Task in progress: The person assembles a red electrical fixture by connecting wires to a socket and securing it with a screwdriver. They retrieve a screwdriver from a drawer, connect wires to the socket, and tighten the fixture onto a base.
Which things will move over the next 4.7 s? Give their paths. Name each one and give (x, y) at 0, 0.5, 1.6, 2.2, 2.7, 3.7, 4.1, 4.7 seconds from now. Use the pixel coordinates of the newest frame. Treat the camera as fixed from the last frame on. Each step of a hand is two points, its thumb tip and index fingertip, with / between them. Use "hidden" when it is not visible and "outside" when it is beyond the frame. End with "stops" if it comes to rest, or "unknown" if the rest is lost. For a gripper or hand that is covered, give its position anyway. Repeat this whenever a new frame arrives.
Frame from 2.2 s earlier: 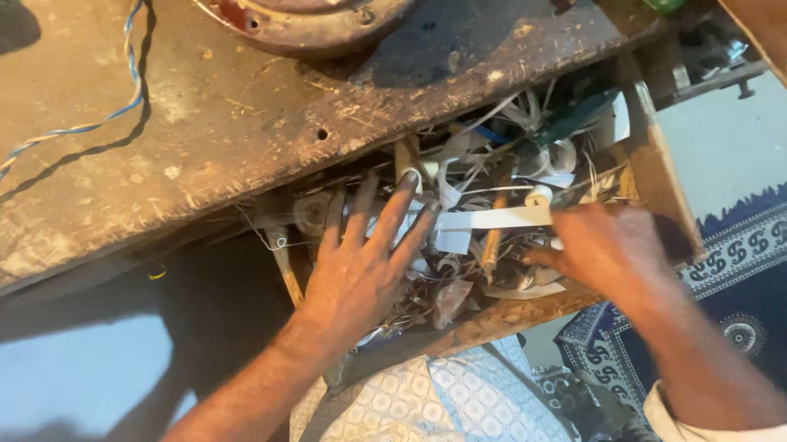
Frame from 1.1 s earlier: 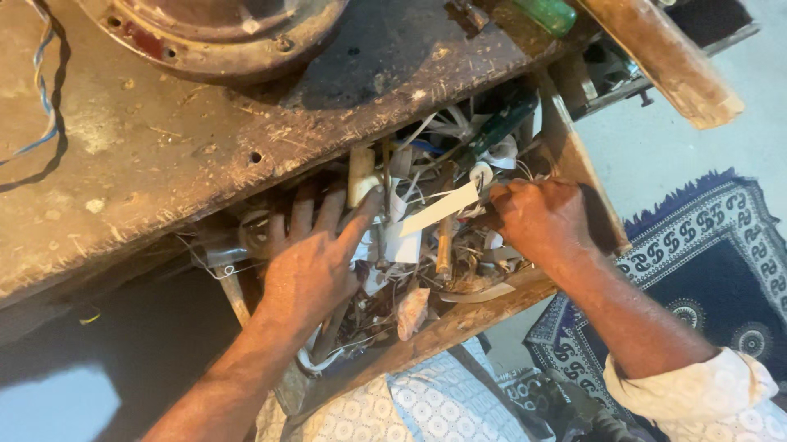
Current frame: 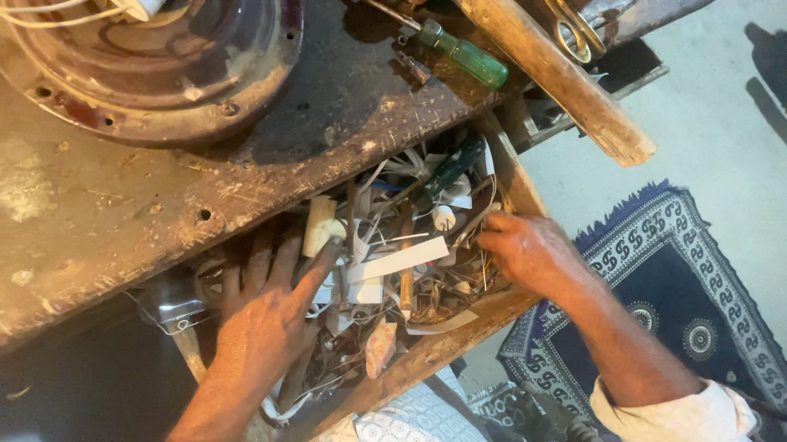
short yellow tester screwdriver: hidden hidden (583, 275) (594, 282) (602, 284) (575, 282) (551, 281) (283, 363)
left hand: (320, 322)/(337, 237) (322, 320)/(336, 240) (342, 323)/(344, 241) (455, 340)/(477, 301) (459, 324)/(469, 282) (398, 387)/(402, 374) (299, 373)/(299, 341) (177, 407)/(160, 394)
right hand: (496, 259)/(482, 244) (483, 302)/(479, 273) (601, 291)/(576, 266) (605, 318)/(620, 292) (594, 316)/(616, 298) (586, 316)/(595, 292) (580, 306)/(571, 283) (323, 375)/(304, 341)

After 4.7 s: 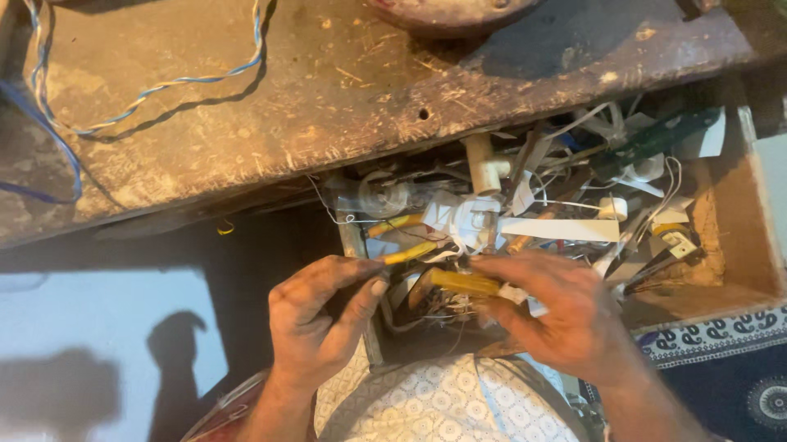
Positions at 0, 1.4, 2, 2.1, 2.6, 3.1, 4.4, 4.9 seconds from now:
short yellow tester screwdriver: (465, 282) (457, 240) (311, 110) stops
yellow-handled pliers: (403, 238) (403, 238) (403, 238) (403, 238) (358, 238) (341, 249) (363, 329) (380, 326)
small spool of solder wire: (384, 194) (384, 194) (384, 194) (384, 194) (384, 194) (384, 194) hidden (378, 300)
left hand: (381, 284)/(373, 268) (289, 270)/(289, 256) (238, 277)/(232, 266) (238, 273)/(233, 263) (254, 267)/(249, 256) (256, 269)/(252, 258) (285, 263)/(279, 251) (270, 256)/(261, 243)
right hand: (488, 308)/(483, 271) (476, 257)/(473, 222) (317, 229)/(318, 215) (338, 282)/(330, 262) (342, 318)/(334, 259) (424, 316)/(416, 297) (337, 276)/(317, 226) (393, 303)/(386, 274)

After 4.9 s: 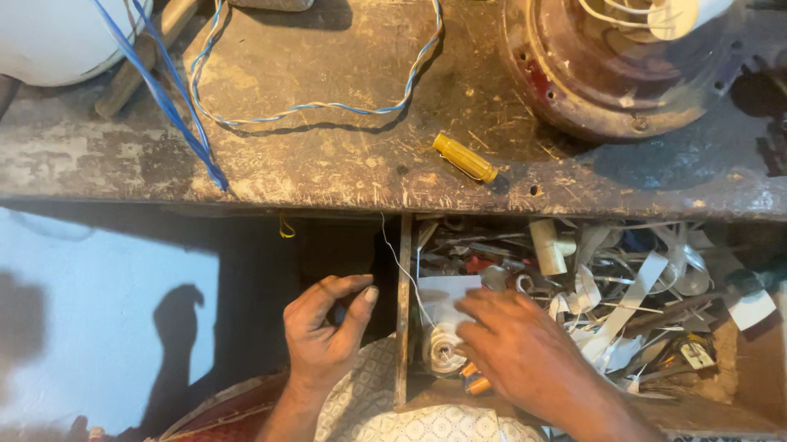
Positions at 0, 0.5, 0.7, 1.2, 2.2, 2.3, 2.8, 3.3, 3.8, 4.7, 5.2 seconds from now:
yellow-handled pliers: (475, 378) (490, 381) (497, 382) (497, 382) hidden hidden hidden hidden hidden hidden hidden
small spool of solder wire: (445, 351) (439, 371) (452, 348) stops
cream plastic pipe fitting: (550, 247) (550, 247) (550, 247) hidden hidden hidden hidden hidden hidden (706, 313) (668, 306)
left hand: (371, 293)/(365, 279) (362, 299)/(355, 285) (369, 298)/(363, 284) (417, 303)/(407, 288) (474, 292)/(473, 264) (474, 290)/(470, 271) (532, 281)/(533, 265) (556, 330)/(555, 304) (549, 351)/(552, 336) (571, 392)/(572, 286) (559, 354)/(594, 270)
right hand: (469, 356)/(462, 326) (453, 382)/(449, 342) (474, 338)/(474, 300) (483, 265)/(477, 226) (533, 401)/(522, 359) (542, 414)/(531, 374) (555, 415)/(546, 390) (565, 414)/(561, 394) (561, 421)/(561, 400) (637, 380)/(649, 316) (624, 334)/(624, 281)

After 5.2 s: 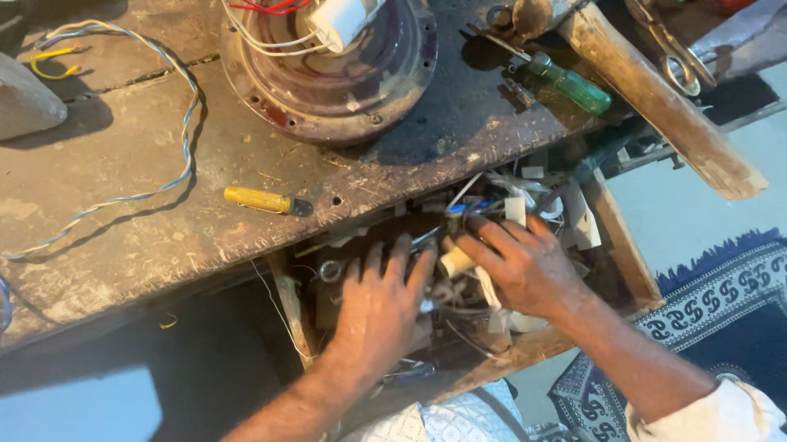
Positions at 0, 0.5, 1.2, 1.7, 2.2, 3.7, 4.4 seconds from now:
cream plastic pipe fitting: (457, 260) (453, 198) stops
left hand: (424, 324)/(426, 239) (395, 246)/(422, 211) (410, 275)/(415, 211) (400, 269)/(428, 209) (403, 272)/(429, 212) (408, 269)/(430, 218) (417, 272)/(426, 221)
right hand: (485, 282)/(463, 237) (499, 228)/(514, 191) (473, 274)/(460, 261) (479, 258)/(480, 245) (489, 312)/(486, 282) (526, 313)/(486, 297) (546, 311)/(515, 301)

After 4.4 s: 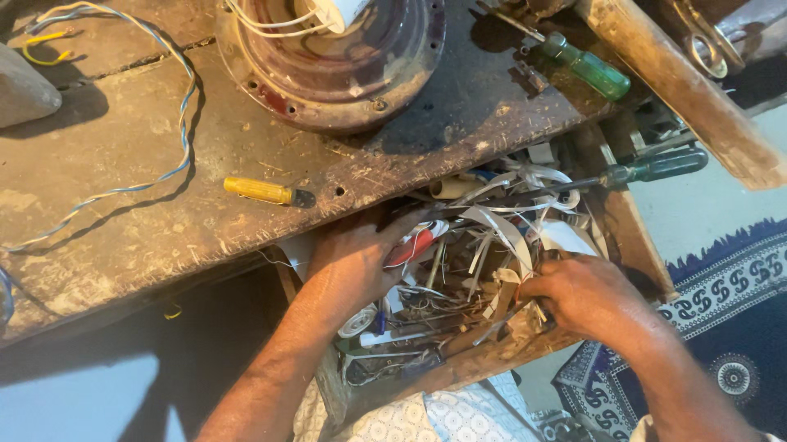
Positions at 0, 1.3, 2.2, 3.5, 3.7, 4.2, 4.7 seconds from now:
left hand: (413, 262)/(424, 209) (280, 243)/(248, 166) (206, 93)/outside (311, 113)/outside (289, 105)/outside (290, 113)/outside (323, 109)/outside
right hand: (547, 304)/(516, 292) (621, 165)/(650, 139) (425, 59)/outside (632, 91)/(657, 61) (653, 72)/(703, 2) (604, 56)/(607, 22) (619, 38)/(631, 3)

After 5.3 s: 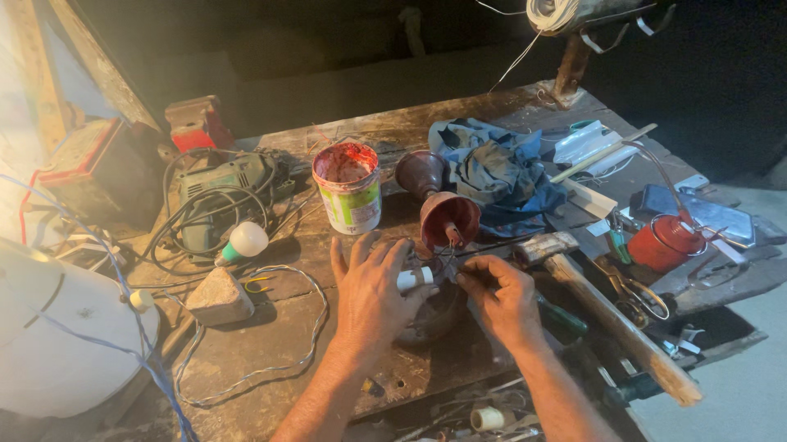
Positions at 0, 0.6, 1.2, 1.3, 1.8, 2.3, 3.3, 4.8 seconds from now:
left hand: (432, 292)/(407, 240) (401, 305)/(415, 245) (408, 303)/(393, 253) (407, 305)/(391, 254) (406, 301)/(388, 252) (404, 300)/(385, 252) (407, 305)/(389, 254) (407, 309)/(402, 258)
right hand: (461, 279)/(465, 268) (429, 287)/(435, 272) (426, 285)/(428, 273) (425, 286)/(427, 273) (424, 281)/(431, 270) (427, 281)/(430, 271) (428, 286)/(434, 274) (427, 287)/(428, 252)

